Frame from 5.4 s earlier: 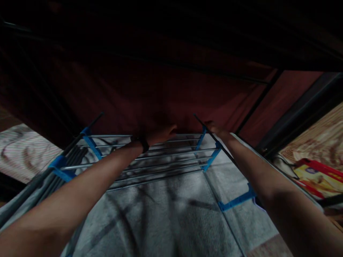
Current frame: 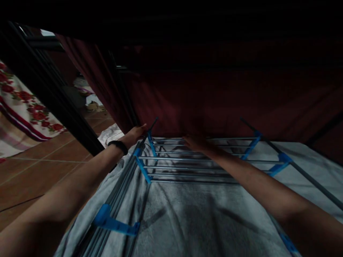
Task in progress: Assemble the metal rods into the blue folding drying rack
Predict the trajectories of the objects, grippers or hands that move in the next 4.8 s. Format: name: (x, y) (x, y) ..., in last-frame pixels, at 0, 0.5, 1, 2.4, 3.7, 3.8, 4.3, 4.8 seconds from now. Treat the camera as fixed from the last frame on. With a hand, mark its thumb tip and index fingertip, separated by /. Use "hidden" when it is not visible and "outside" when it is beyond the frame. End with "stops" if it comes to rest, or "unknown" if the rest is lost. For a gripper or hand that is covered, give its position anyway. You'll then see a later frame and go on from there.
right hand: (185, 144)/(181, 142) (184, 140)/(182, 142) (185, 138)/(183, 140) (184, 138)/(180, 138) (182, 138)/(182, 140) stops

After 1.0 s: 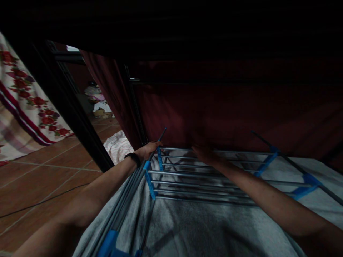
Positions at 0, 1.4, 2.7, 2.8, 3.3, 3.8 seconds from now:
blue and metal drying rack: (217, 181) (216, 181) (217, 181) (217, 180) (215, 180) (210, 181)

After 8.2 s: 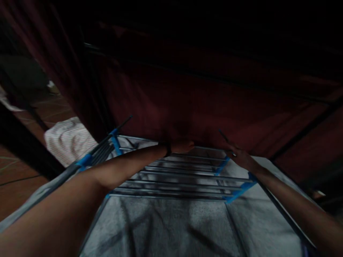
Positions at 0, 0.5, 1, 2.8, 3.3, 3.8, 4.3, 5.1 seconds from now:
left hand: (193, 148)/(191, 152) (163, 130)/(163, 126) (126, 136)/(121, 137) (126, 139)/(123, 136) (125, 128)/(125, 135) (123, 128)/(125, 135) (124, 129)/(126, 137) (125, 130)/(128, 138)
right hand: (226, 152)/(222, 147) (226, 151)/(224, 153) (227, 151)/(224, 153) (233, 149)/(229, 151) (234, 150)/(229, 152) (233, 146)/(228, 148) (192, 150)/(188, 146) (184, 150)/(181, 148)

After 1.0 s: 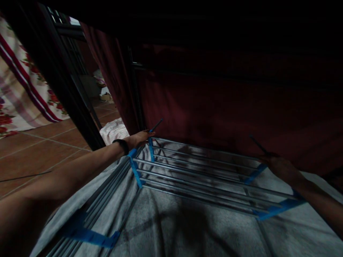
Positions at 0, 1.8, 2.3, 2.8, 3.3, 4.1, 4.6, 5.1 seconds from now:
left hand: (160, 135)/(155, 136) (160, 138)/(157, 135) (160, 128)/(158, 135) (158, 128)/(158, 134) (159, 129)/(159, 136) (159, 130)/(160, 137) (160, 130)/(160, 132) (166, 115)/(158, 106)
right hand: (262, 159)/(258, 161) (271, 158)/(265, 159) (272, 159)/(264, 160) (271, 154)/(264, 156) (220, 154)/(215, 149) (211, 152)/(207, 150) (211, 151)/(205, 148) (240, 198)/(230, 185)

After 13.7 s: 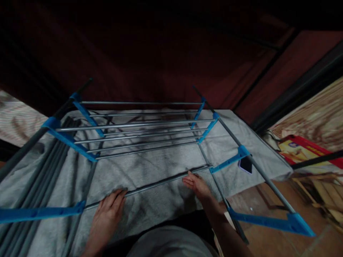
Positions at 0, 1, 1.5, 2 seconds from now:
right hand: (188, 173)/(189, 176) (219, 177)/(219, 178) (218, 163)/(218, 164) (219, 158)/(219, 162)

